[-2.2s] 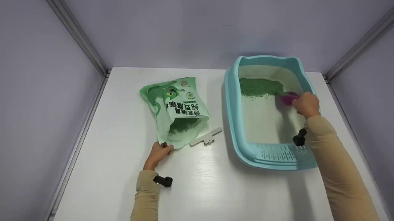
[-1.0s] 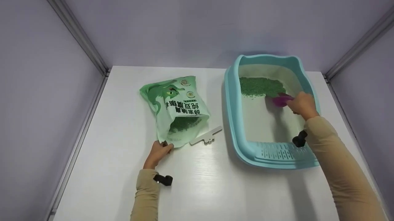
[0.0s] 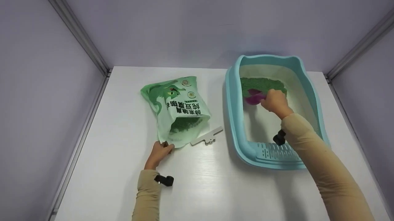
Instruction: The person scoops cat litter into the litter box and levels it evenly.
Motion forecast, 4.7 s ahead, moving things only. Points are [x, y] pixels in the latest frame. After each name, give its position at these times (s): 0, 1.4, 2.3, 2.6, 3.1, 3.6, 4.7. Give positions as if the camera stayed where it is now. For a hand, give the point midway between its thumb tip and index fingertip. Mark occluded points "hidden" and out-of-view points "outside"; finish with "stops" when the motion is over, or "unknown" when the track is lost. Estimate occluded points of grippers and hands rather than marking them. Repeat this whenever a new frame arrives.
magenta plastic litter scoop: [257, 98] [272, 85] [252, 89] [254, 90] [272, 91] [276, 91] [272, 96]
right hand: [265, 101] [283, 95] [261, 99] [264, 104] [277, 105] [282, 105] [282, 106]

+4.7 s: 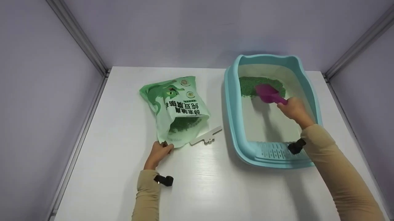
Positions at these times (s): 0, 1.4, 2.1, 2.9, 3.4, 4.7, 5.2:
magenta plastic litter scoop: [270, 95] [269, 102] [269, 103] [265, 105] [259, 108] [221, 133] [210, 139]
right hand: [280, 106] [284, 115] [285, 120] [285, 123] [279, 126] [243, 146] [232, 150]

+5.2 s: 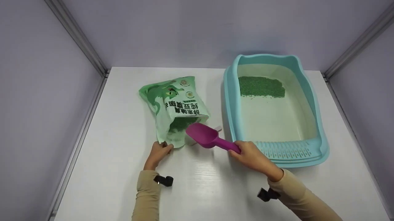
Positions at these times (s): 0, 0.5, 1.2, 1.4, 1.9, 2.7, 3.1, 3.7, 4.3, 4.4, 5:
magenta plastic litter scoop: [210, 139] [203, 142] [196, 137] [193, 135] [187, 131] [186, 132] [188, 134] [190, 137] [194, 139] [195, 139] [199, 141]
right hand: [232, 150] [222, 152] [213, 149] [208, 147] [198, 142] [198, 146] [199, 148] [204, 154] [213, 158] [214, 159] [220, 161]

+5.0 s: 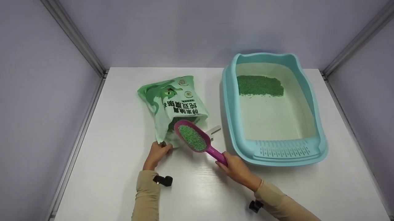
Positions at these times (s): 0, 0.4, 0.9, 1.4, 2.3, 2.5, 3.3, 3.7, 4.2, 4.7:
magenta plastic litter scoop: [198, 141] [198, 143] [202, 142] [208, 137] [224, 128] [228, 125] [242, 118] [250, 114] [263, 107] [272, 106]
right hand: [219, 161] [221, 163] [226, 161] [233, 156] [245, 149] [248, 147] [261, 140] [268, 136] [277, 130] [286, 127]

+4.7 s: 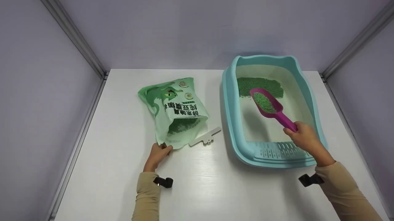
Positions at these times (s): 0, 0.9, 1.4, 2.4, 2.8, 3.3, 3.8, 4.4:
magenta plastic litter scoop: [272, 108] [283, 107] [286, 104] [293, 104] [291, 104] [280, 103] [266, 102] [250, 99]
right hand: [286, 129] [294, 122] [293, 117] [298, 112] [299, 109] [289, 110] [273, 108] [258, 107]

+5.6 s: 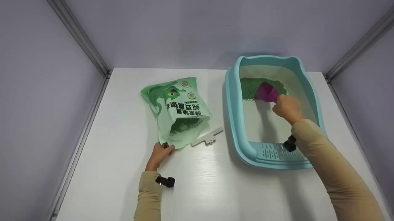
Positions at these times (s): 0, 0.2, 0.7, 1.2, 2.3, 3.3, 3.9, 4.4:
magenta plastic litter scoop: [269, 93] [271, 94] [269, 97] [267, 101] [257, 97] [261, 96] [267, 98] [268, 101]
right hand: [278, 106] [279, 107] [282, 109] [278, 112] [267, 110] [271, 111] [277, 112] [279, 117]

